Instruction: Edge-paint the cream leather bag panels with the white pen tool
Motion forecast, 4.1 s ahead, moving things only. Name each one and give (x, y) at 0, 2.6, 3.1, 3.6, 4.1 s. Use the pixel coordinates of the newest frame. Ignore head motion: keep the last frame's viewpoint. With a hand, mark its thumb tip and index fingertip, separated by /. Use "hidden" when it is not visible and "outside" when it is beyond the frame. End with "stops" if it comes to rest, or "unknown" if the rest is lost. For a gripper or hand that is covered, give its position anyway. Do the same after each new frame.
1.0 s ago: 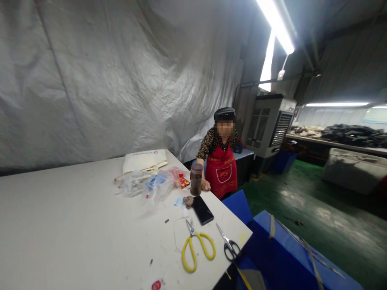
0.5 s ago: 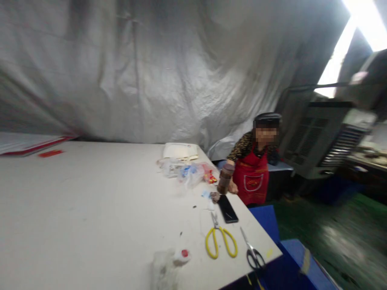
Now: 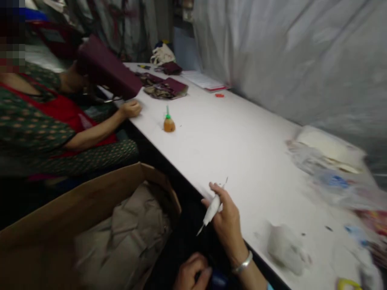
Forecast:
white pen tool: (212, 209) outside hidden hidden outside
right hand: (211, 200)/(214, 185) outside unknown

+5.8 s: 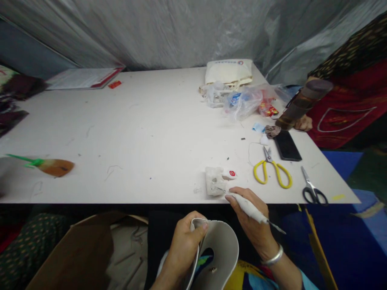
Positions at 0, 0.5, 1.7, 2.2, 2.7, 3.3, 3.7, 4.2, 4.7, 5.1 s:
white pen tool: (249, 209) (251, 207) (239, 206) (255, 207) (246, 207) (240, 208) (236, 210) (233, 211) (249, 256) (235, 272)
cream leather bag: (213, 253) (208, 268) (219, 272) (203, 260) (202, 264) (197, 278) (196, 280) (197, 281) outside outside
left hand: (208, 223)/(206, 227) (210, 227)/(207, 229) (226, 241)/(221, 242) (207, 219)/(201, 223) (207, 222)/(202, 223) (206, 227)/(202, 227) (205, 228)/(202, 227) (206, 227)/(202, 227) (202, 238)/(198, 238) (202, 254)/(202, 254)
right hand: (229, 197)/(229, 194) (228, 198)/(230, 195) (226, 210)/(233, 223) (234, 196)/(232, 197) (227, 196)/(226, 194) (223, 209)/(223, 215) (217, 213)/(218, 218) (215, 217)/(215, 218) (222, 242)/(212, 227) (206, 266)/(209, 256)

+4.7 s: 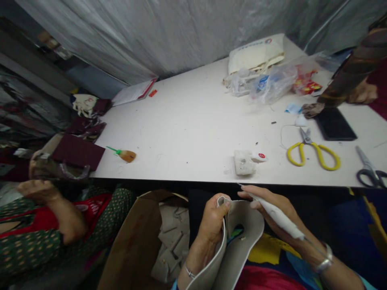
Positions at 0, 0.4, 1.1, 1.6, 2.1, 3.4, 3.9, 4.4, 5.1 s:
white pen tool: (278, 216) (265, 228) (282, 240) (270, 249) hidden (256, 231) (270, 244) (295, 265) (264, 266)
cream leather bag: (232, 242) (236, 261) (251, 284) outside outside (215, 250) (199, 250) outside outside
left hand: (233, 202)/(229, 205) (234, 212)/(234, 214) (257, 237)/(247, 225) (182, 238)/(184, 225) outside outside (157, 273)/(161, 281) (112, 262)/outside (234, 218)/(215, 234)
right hand: (251, 205)/(242, 193) (237, 220)/(240, 215) (248, 237)/(252, 229) (248, 236)/(246, 234) unknown

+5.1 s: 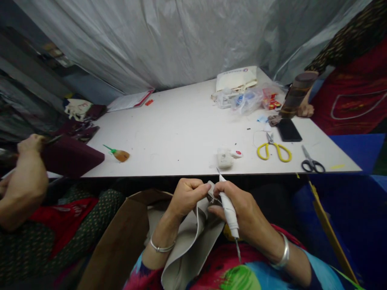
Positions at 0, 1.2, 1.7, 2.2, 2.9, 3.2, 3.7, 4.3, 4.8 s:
white pen tool: (229, 211) (211, 180) (212, 179) (253, 179) (253, 163) (250, 163) (247, 163) (248, 164) (242, 164)
cream leather bag: (195, 238) (184, 222) (187, 221) (204, 211) (224, 199) (223, 198) (221, 201) (222, 208) (224, 210)
left hand: (211, 185)/(197, 199) (201, 184)/(201, 178) (199, 178)/(197, 180) unknown
right hand: (213, 208)/(215, 198) (201, 177)/(201, 169) (198, 176)/(201, 172) (234, 171)/(229, 172) (236, 158)/(236, 159) (233, 159)/(234, 159) (230, 159)/(232, 161) (232, 165)/(234, 173) (229, 167)/(233, 175)

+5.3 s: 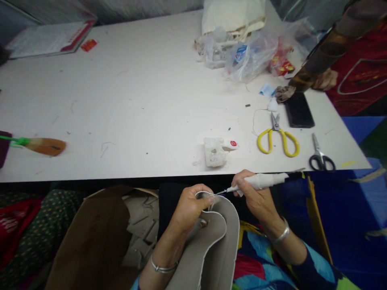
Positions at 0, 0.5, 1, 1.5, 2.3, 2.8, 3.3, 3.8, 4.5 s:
white pen tool: (261, 181) (263, 167) (246, 171) (257, 168) (240, 176) (263, 220) (248, 209) (258, 232) outside
cream leather bag: (210, 245) (209, 229) (205, 227) (203, 237) (204, 241) (206, 245) (209, 259) outside outside
left hand: (216, 198)/(213, 198) (213, 196)/(209, 196) (209, 192)/(204, 192) (209, 194)/(205, 194) (211, 195)/(206, 194) (212, 195)/(206, 195) (210, 202)/(207, 203) (218, 225)/(209, 216) outside/(212, 244)
right hand: (236, 178)/(234, 189) (239, 158)/(236, 161) (223, 163)/(224, 163) (230, 168)/(229, 173) (218, 179)/(220, 187) (223, 210)/(225, 211) (220, 202)/(217, 199) (215, 230)/(223, 219) (247, 284)/(255, 289)

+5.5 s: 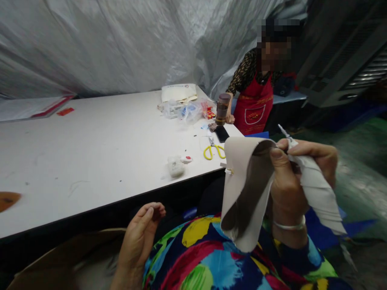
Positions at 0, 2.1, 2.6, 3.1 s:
white pen tool: (316, 192) (113, 204) (107, 214) (109, 214)
left hand: (154, 208)/(157, 205) (114, 248)/(123, 252) (120, 235)/(121, 238) unknown
right hand: (273, 149)/(290, 154) (97, 208)/(101, 197) (100, 215)/(100, 207) (105, 215)/(103, 208)

